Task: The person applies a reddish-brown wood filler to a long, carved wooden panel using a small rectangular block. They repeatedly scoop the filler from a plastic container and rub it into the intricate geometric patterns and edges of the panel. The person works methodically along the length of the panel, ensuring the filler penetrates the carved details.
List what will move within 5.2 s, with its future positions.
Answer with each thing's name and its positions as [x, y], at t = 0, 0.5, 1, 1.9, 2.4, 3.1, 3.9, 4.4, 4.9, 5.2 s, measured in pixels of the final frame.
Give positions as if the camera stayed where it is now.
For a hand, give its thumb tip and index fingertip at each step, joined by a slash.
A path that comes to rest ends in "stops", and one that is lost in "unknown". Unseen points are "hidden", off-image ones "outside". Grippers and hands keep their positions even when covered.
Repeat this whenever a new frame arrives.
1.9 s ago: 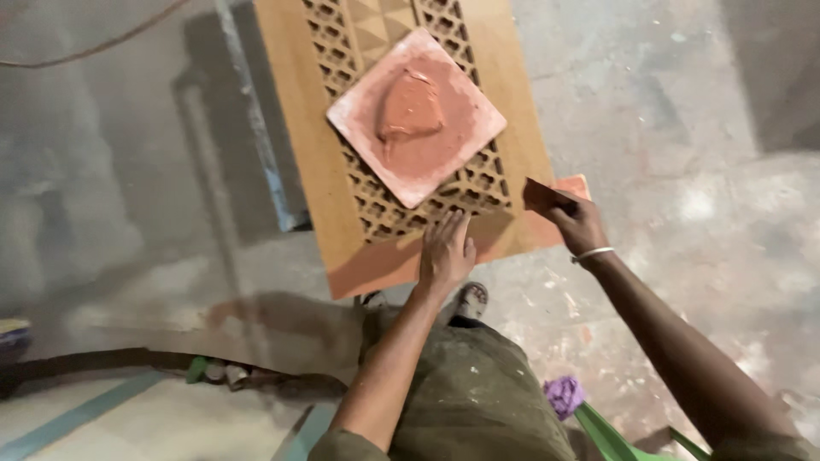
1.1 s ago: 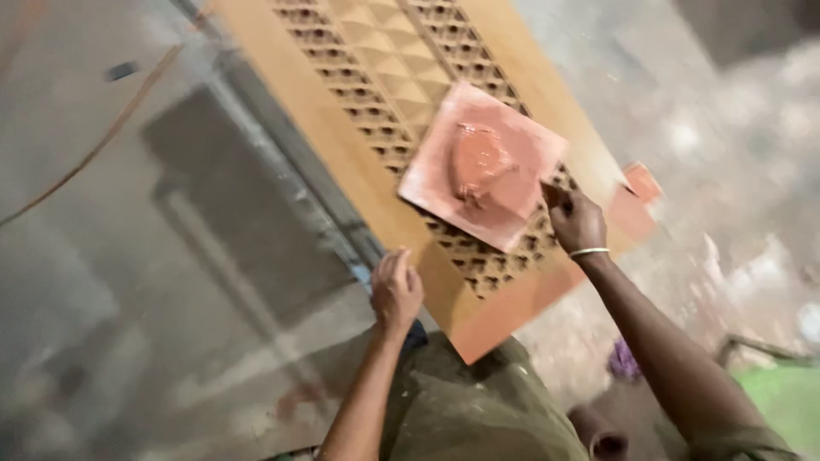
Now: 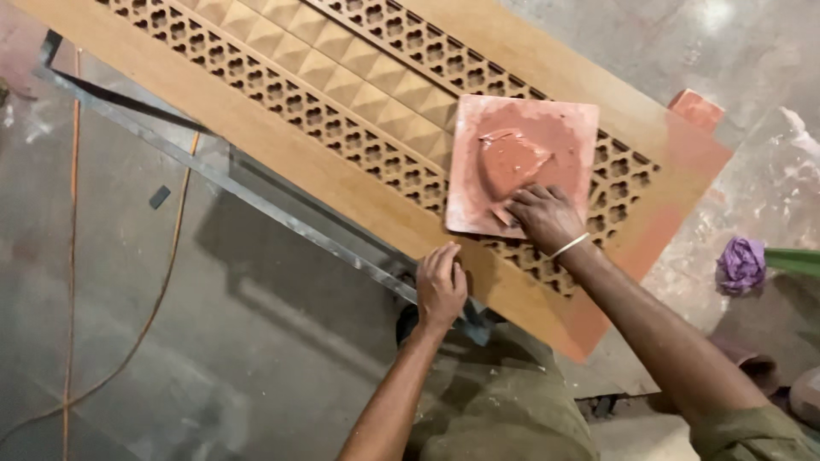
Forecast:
small rectangular putty scraper: [509, 213] [525, 230] [545, 269] [538, 326] [418, 264] [384, 225] [360, 218] [303, 192] [484, 182] [508, 191]
left hand: [455, 264]/[453, 246] [400, 281]/[404, 263] [421, 297]/[426, 280] [383, 260]/[395, 255] [342, 242]/[349, 239] [292, 198]/[301, 196] [259, 169]/[270, 169] [264, 150]/[277, 149] [340, 174]/[351, 170] [346, 183]/[355, 180]
right hand: [519, 221]/[512, 208] [543, 237]/[530, 221] [555, 284]/[544, 267] [542, 323]/[549, 322] [414, 280]/[424, 254] [391, 225]/[398, 228] [355, 225]/[358, 223] [300, 202]/[307, 189] [483, 196]/[488, 185] [508, 217]/[506, 196]

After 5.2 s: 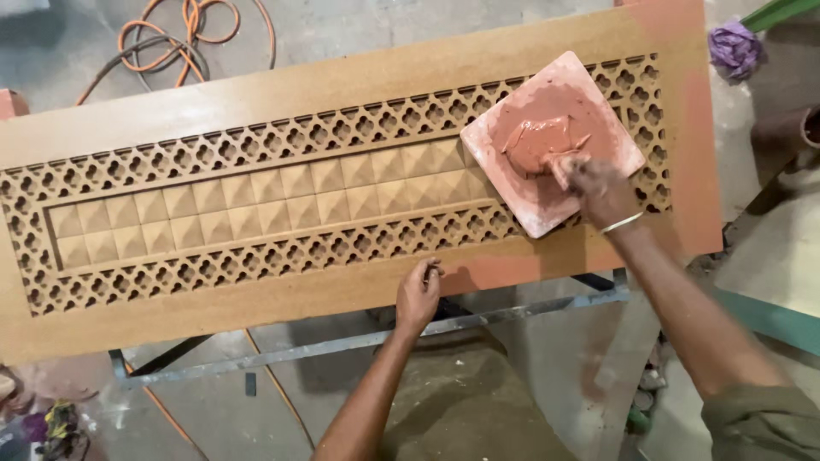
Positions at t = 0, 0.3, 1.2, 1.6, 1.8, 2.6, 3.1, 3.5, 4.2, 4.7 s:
small rectangular putty scraper: [565, 170] [573, 176] [283, 306] [335, 291] [300, 300] [279, 326] [218, 332] [293, 316] [296, 312] [154, 400]
left hand: [436, 271]/[437, 262] [413, 283]/[414, 274] [202, 326]/[209, 316] [196, 346]/[205, 337] [192, 348]/[201, 339] [216, 357]/[224, 348] [182, 363]/[193, 354] [158, 361]/[169, 352] [191, 364]/[201, 355] [168, 414]/[179, 410]
right hand: [584, 190]/[567, 175] [587, 193]/[583, 178] [288, 322]/[269, 297] [334, 293]/[338, 280] [295, 297]/[303, 289] [281, 337]/[283, 326] [218, 346]/[215, 334] [294, 327]/[289, 308] [290, 311]/[294, 303] [155, 408]/[164, 379]

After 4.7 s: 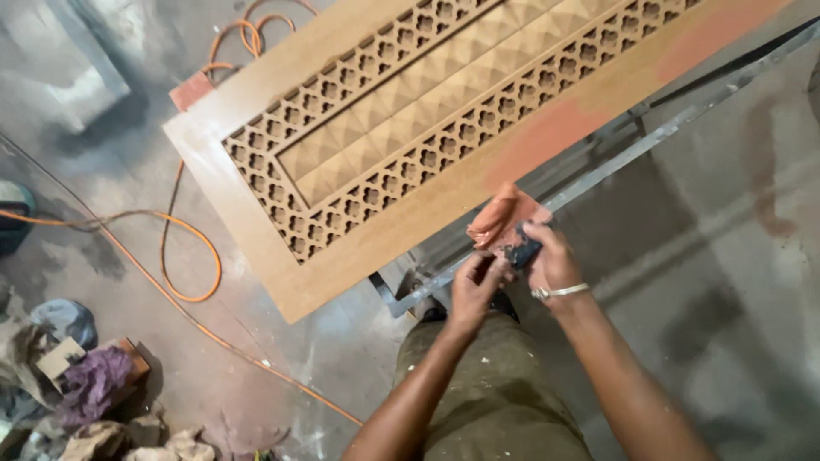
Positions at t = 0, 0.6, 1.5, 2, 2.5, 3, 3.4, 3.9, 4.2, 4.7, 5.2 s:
small rectangular putty scraper: [510, 224] [536, 238] [528, 227] [526, 237] [506, 248] [463, 301] [461, 303] [504, 252] [501, 243] [469, 191] [437, 232]
left hand: [504, 263]/[507, 262] [505, 244]/[517, 236] [501, 230]/[511, 225] [497, 237]/[510, 228] [477, 246]/[490, 240] [438, 286]/[453, 282] [430, 299]/[445, 287] [456, 293]/[461, 253] [441, 279]/[454, 253] [414, 266]/[425, 242] [389, 259]/[407, 244]
right hand: [521, 225]/[508, 202] [585, 274]/[588, 238] [545, 175]/[557, 140] [538, 195]/[563, 147] [532, 186]/[553, 146] [480, 285]/[472, 249] [497, 345]/[481, 307] [511, 272]/[511, 246] [512, 260]/[509, 235] [480, 207]/[468, 179] [445, 244]/[435, 224]

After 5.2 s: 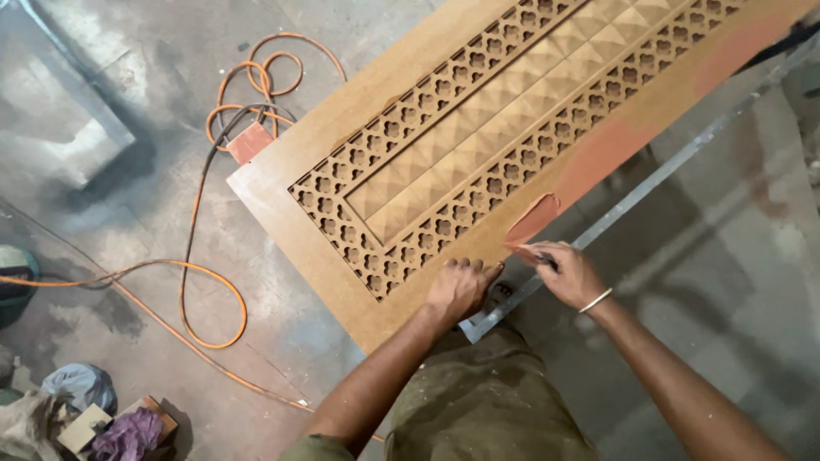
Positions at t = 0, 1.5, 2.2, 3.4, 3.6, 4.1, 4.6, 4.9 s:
small rectangular putty scraper: [530, 254] [530, 236] [469, 288] [386, 365] [402, 325] [420, 310] [411, 345] [440, 314]
left hand: [482, 284]/[495, 268] [474, 318]/[478, 307] [431, 347]/[434, 335] [344, 381]/[353, 371] [349, 379]/[358, 371] [350, 379]/[359, 372] [359, 383]/[366, 376] [379, 390]/[386, 381]
right hand: [541, 264]/[527, 246] [536, 245]/[535, 239] [482, 302]/[458, 287] [387, 373]/[374, 365] [409, 338]/[390, 319] [417, 312]/[413, 302] [415, 352]/[407, 344] [444, 322]/[436, 317]

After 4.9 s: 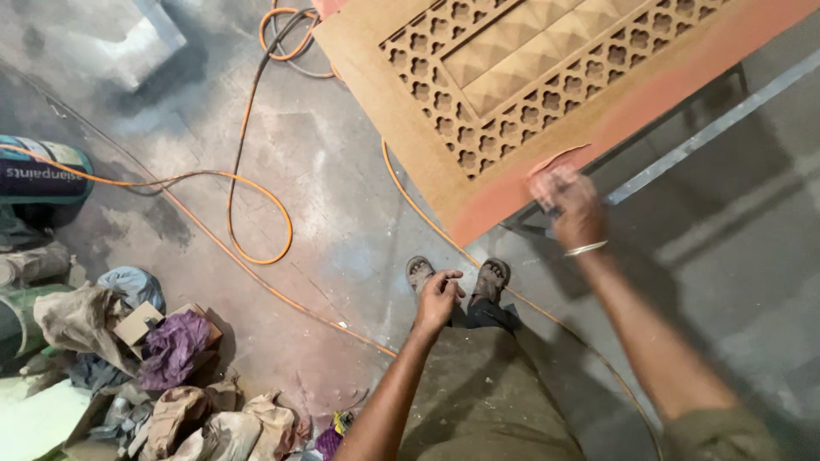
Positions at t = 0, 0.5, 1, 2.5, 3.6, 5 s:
small rectangular putty scraper: [547, 187] [582, 166] [511, 243] [507, 252] [461, 278] [417, 95]
left hand: [454, 282]/[460, 276] [456, 291]/[462, 284] [489, 294]/[498, 289] [485, 259]/[493, 245] [439, 285]/[448, 271] [408, 124]/[411, 115]
right hand: [551, 197]/[543, 190] [573, 160]/[572, 155] [513, 238]/[514, 240] [529, 238]/[525, 199] [476, 281]/[479, 240] [430, 108]/[422, 97]

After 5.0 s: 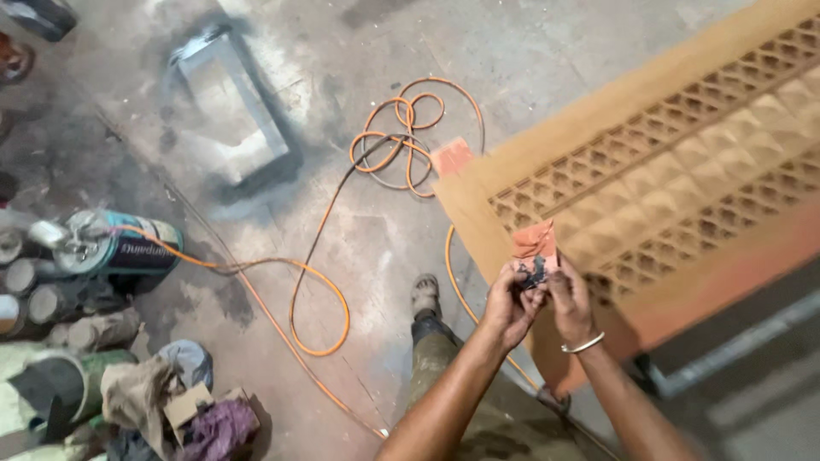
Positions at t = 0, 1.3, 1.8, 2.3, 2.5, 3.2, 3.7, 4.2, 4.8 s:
small rectangular putty scraper: [536, 254] [450, 189] [489, 154] [502, 157] [442, 204] [490, 258] [522, 303] [546, 313] [550, 349]
left hand: [523, 275]/[525, 267] [408, 224]/[418, 225] [406, 220]/[416, 220] [402, 225]/[412, 225] [402, 221]/[413, 226] [434, 226]/[438, 237] [429, 196]/[434, 203] [441, 183]/[446, 189] [428, 184]/[434, 192]
right hand: [554, 272]/[541, 256] [444, 192]/[445, 192] [499, 166]/[485, 151] [503, 154]/[503, 151] [448, 218]/[448, 206] [475, 258]/[486, 242] [527, 297]/[521, 311] [538, 322]/[552, 312] [556, 344]/[556, 358]

